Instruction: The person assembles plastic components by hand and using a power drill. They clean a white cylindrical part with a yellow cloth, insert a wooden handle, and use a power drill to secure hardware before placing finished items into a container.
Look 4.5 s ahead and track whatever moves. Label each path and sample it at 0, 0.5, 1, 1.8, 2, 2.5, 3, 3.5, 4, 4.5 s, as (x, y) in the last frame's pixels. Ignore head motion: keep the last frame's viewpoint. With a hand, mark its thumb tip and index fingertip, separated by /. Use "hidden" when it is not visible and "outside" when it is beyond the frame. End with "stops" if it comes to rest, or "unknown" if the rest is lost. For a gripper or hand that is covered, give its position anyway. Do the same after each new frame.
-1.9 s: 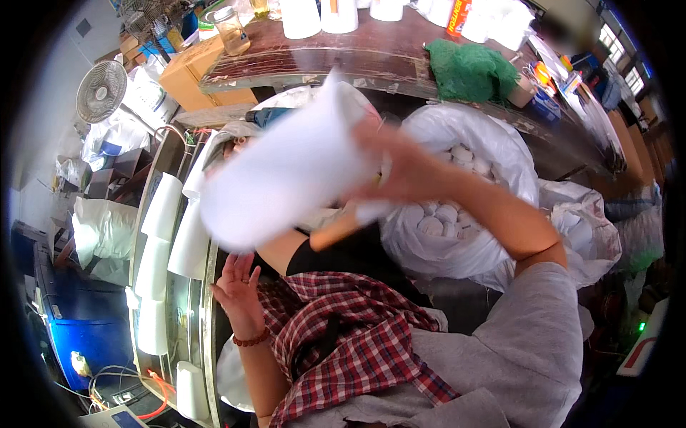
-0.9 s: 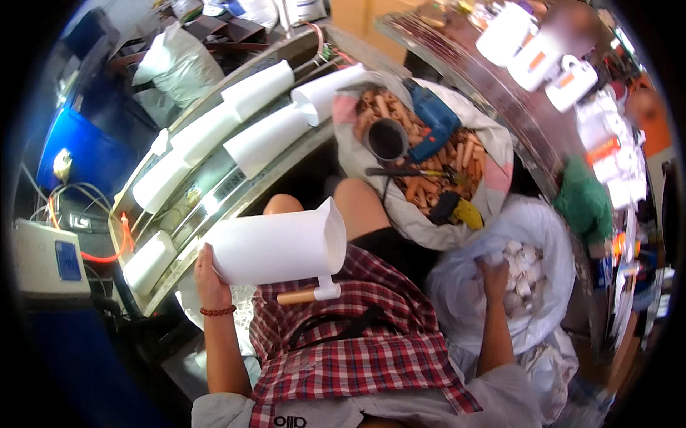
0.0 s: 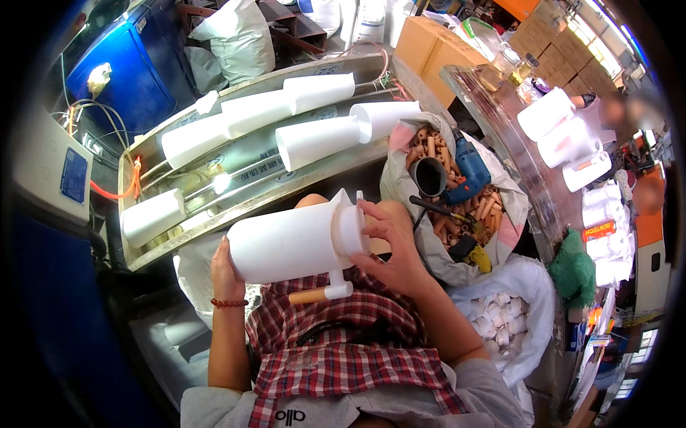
white plastic jug with wooden handle: (292, 243) (290, 254) (287, 251) (285, 237) (301, 216) (508, 161) (565, 185) (578, 179) (577, 170) (577, 170)
white plastic lid: (352, 228) (349, 247) (342, 243) (360, 222) (367, 207) (533, 149) (591, 171) hidden hidden hidden
left hand: (225, 238)/(239, 233) (223, 239)/(237, 235) (222, 241)/(236, 237) (211, 233)/(225, 240) (214, 213)/(229, 213) (307, 185)/(313, 186) (279, 219)/(276, 230) (306, 231)/(284, 209) (219, 246)/(198, 240) (213, 352)/(197, 350)
right hand: (355, 259)/(365, 233) (356, 279)/(359, 252) (361, 291)/(353, 239) (361, 248)/(368, 215) (380, 238)/(382, 209) (484, 202)/(477, 198) (567, 191)/(570, 195) (564, 200)/(576, 202) (483, 164)/(487, 144) (392, 212)/(381, 195)

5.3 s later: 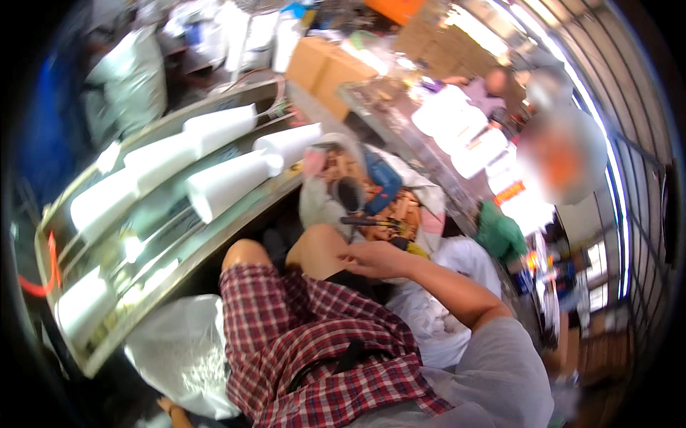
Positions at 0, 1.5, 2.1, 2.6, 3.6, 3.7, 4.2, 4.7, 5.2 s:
white plastic jug body: hidden (189, 353) (208, 364) (158, 244) (183, 219) stops
yellow and black cloth: (407, 247) (407, 247) (407, 247) (407, 247) (407, 247) (399, 254) (324, 262) (299, 276) (346, 223)
left hand: (154, 359)/(148, 357) (149, 367)/(163, 352) (164, 370)/(174, 364) (105, 281)/(111, 271) (113, 233)/(105, 238) (121, 235)/(112, 237) (282, 227)/(310, 220) (262, 251)/(278, 224) (290, 253)/(288, 227)
right hand: (352, 270)/(342, 256) (247, 377)/(218, 347) (257, 381)/(229, 374) (304, 284)/(305, 256) (393, 251)/(393, 236) (400, 255)/(401, 241) (312, 271)/(316, 256) (292, 282)/(290, 263) (342, 225)/(347, 213)

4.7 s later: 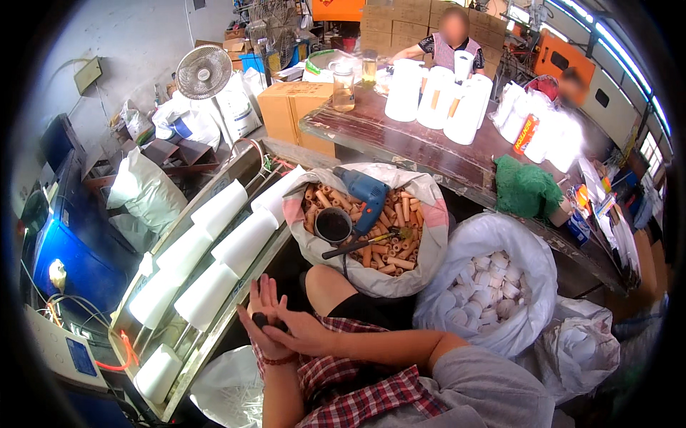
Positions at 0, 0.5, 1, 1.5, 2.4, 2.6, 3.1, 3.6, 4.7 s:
white plastic jug body: (159, 372) (159, 372) (159, 372) (160, 374) (135, 313) (152, 288) (169, 272) (180, 278) (246, 329)
yellow and black cloth: (268, 321) (292, 268) (315, 291) (315, 285) (217, 240) (139, 258) (156, 251) hidden (276, 297)
left hand: (237, 308)/(258, 281) (255, 306)/(262, 282) (210, 329)/(191, 321) (191, 358)/(189, 355) (138, 313)/(120, 309) (163, 276)/(144, 280) (159, 286)/(157, 284) (170, 299)/(163, 295) (187, 344)/(202, 333)
right hand: (268, 326)/(269, 311) (296, 268)/(300, 256) (329, 298)/(320, 281) (323, 292)/(315, 279) (216, 238)/(211, 240) (148, 242)/(151, 247) (168, 255)/(164, 244) (178, 243)/(180, 243) (300, 288)/(288, 288)

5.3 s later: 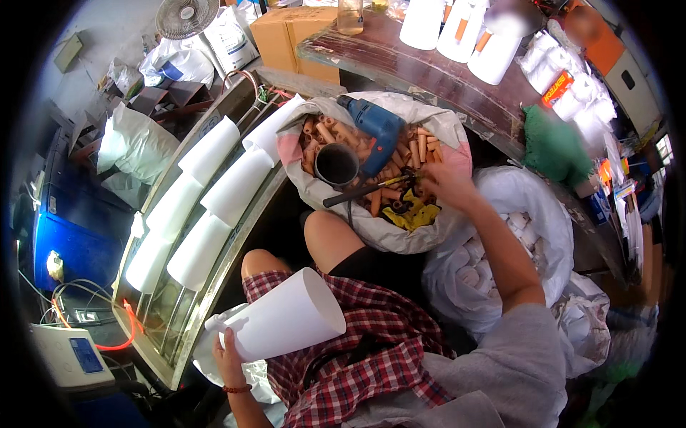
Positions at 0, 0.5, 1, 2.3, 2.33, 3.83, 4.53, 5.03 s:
white plastic jug body: (282, 318) (283, 313) (291, 312) (294, 319) (295, 318) (289, 330) (292, 328) (295, 326)
left hand: (228, 330)/(225, 323) (229, 324)/(221, 317) (240, 319)/(224, 306) (245, 325)/(232, 315) (245, 325)/(232, 315) (262, 331)/(239, 318) (265, 328)/(242, 315) (267, 333)/(244, 319)
right hand: (425, 186)/(423, 174) (431, 161)/(427, 153) (266, 278)/(259, 267) (255, 310)/(243, 303) (256, 311)/(243, 304) (263, 318)/(262, 304) (267, 317)/(262, 305) (264, 326)/(261, 315)

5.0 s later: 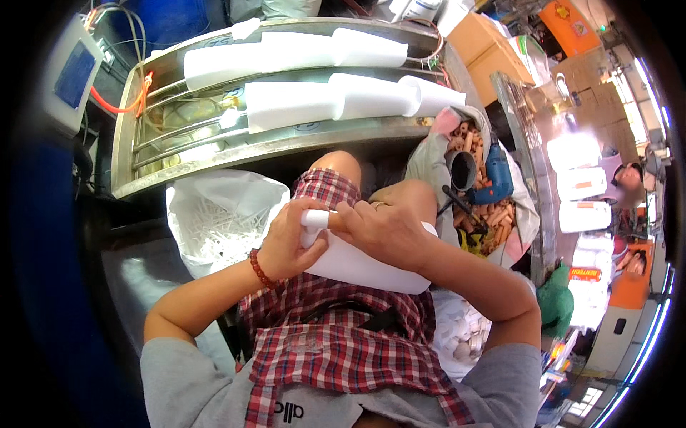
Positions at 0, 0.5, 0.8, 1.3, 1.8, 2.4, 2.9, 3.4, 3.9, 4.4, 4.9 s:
white plastic jug body: (367, 257) (390, 246) (398, 253) (369, 176) (394, 112) (403, 105) (381, 113) (368, 105) (355, 99) (360, 107) (331, 157)
wooden handle: (338, 221) (330, 203) (325, 192) (324, 170) (323, 152) (353, 158) (340, 167) (332, 164) (320, 161) (312, 167) (317, 184)
white plastic lid: hidden hidden hidden hidden hidden (504, 261) (454, 156) (443, 145) (442, 128) (431, 151) (296, 242)
left hand: (324, 238)/(318, 207) (319, 217)/(326, 195) (356, 217)/(358, 201) (324, 142)/(322, 139) (347, 134)/(343, 142) (364, 140)/(367, 141) (354, 153)/(358, 154) (344, 148)/(346, 155) (333, 147)/(338, 150) (329, 155)/(324, 157) (286, 150)/(289, 153)
right hand: (340, 232)/(346, 220) (416, 303)/(458, 306) (533, 381)/outside (487, 309)/(488, 309) (460, 300)/(462, 302) (493, 282)/(519, 252) (443, 193)/(476, 139) (431, 190)/(463, 118) (441, 176)/(441, 127) (417, 185)/(449, 141) (451, 222)/(433, 210)

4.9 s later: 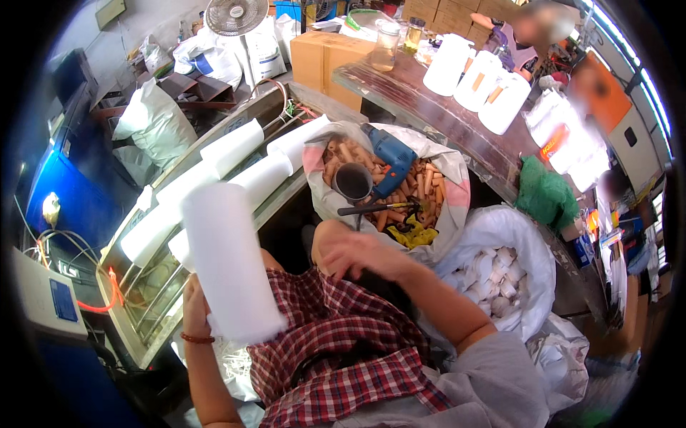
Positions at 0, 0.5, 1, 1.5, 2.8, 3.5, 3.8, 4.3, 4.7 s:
white plastic jug body: (230, 264) (301, 305) stops
wooden handle: (249, 283) (265, 288) (265, 288) (265, 288) hidden hidden hidden hidden hidden
blue power drill: (393, 156) (393, 156) (396, 154) (395, 154) (439, 174) (437, 202) (434, 200) (460, 201) (379, 245)
left hand: (207, 278)/(211, 278) (304, 245)/(305, 238) (333, 180)/(328, 180) (333, 184)/(327, 183) (333, 190)/(333, 181) (338, 182)/(336, 172) (352, 201)/(349, 197) (336, 194)/(334, 192) (240, 236)/(244, 238)
right hand: (343, 243)/(330, 242) (398, 177)/(395, 181) (404, 163)/(393, 170) (397, 162)/(388, 166) (449, 204)/(434, 198) (446, 234)/(432, 227) (445, 233)/(431, 226) (471, 234)/(458, 222) (408, 265)/(392, 261)

